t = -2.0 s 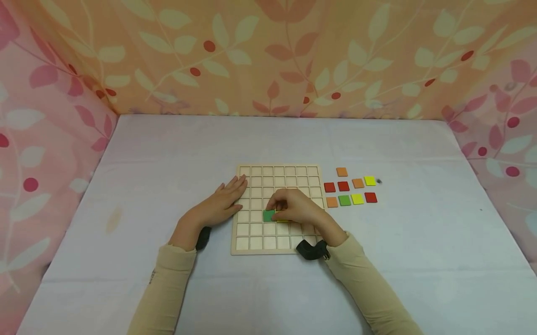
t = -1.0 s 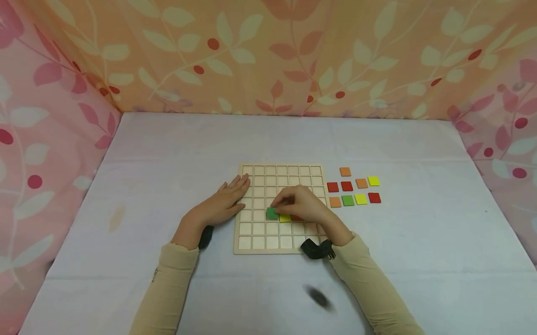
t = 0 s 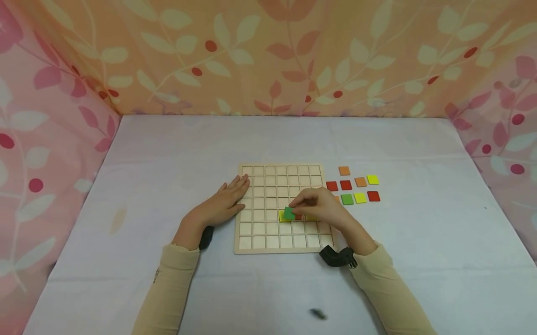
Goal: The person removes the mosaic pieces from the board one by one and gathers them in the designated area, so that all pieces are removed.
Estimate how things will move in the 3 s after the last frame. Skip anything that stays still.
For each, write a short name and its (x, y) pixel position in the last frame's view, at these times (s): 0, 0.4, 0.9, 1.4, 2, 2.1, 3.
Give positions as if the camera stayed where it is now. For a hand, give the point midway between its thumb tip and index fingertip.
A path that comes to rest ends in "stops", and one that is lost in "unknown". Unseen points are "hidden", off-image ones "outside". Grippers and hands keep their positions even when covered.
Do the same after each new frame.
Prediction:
green square tile: (289, 214) (308, 213) (324, 211) (340, 214) stops
right hand: (290, 210) (311, 211) (327, 209) (341, 212) (340, 214) (340, 214) (341, 209)

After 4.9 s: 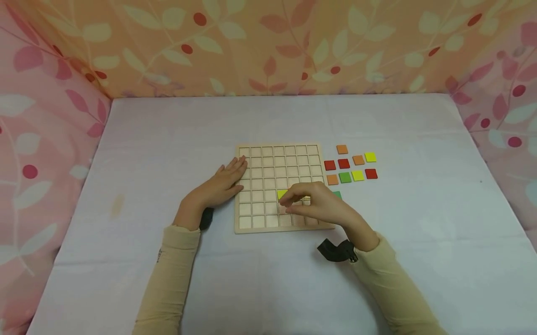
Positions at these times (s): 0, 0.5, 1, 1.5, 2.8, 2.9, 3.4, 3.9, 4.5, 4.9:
right hand: (283, 209) (281, 191) (281, 193) (281, 195) (282, 201) (281, 201) (281, 200) (280, 199) (285, 199) (291, 196)

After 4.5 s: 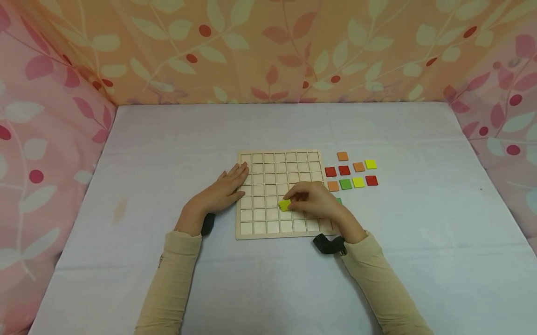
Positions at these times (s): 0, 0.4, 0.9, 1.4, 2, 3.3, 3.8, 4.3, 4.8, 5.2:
bright yellow square tile: (285, 205) (290, 202) (299, 200) (308, 197) (322, 197) (343, 195) (349, 198) stops
right hand: (286, 204) (292, 201) (301, 197) (310, 196) (325, 195) (345, 193) (350, 196) stops

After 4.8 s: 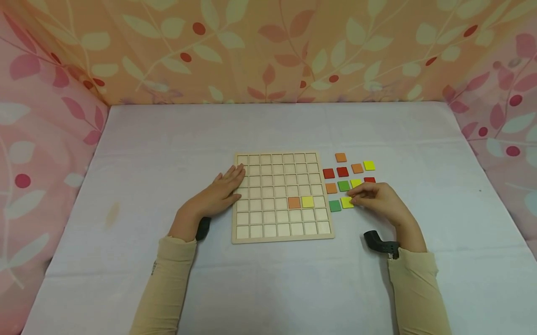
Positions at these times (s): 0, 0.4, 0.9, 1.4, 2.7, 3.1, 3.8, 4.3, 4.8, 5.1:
orange square tile: (294, 203) (294, 203) (294, 203) (294, 203) (294, 203) (299, 198) (321, 195) (335, 196) (349, 196) (355, 197)
right hand: (350, 199) (349, 197) (327, 198) (305, 197) (295, 201) (300, 196) (323, 191) (339, 192) (352, 192) (358, 193)

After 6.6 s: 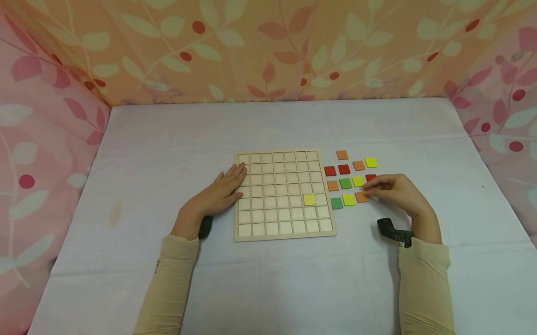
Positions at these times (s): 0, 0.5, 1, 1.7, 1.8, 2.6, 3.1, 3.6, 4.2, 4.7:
pale yellow square tile: (309, 199) (309, 199) (309, 199) (309, 199) (309, 199) (309, 199) (311, 200) (324, 199) (338, 195) (358, 191)
right hand: (366, 191) (355, 188) (327, 193) (315, 198) (314, 199) (311, 202) (313, 203) (326, 202) (341, 197) (358, 194)

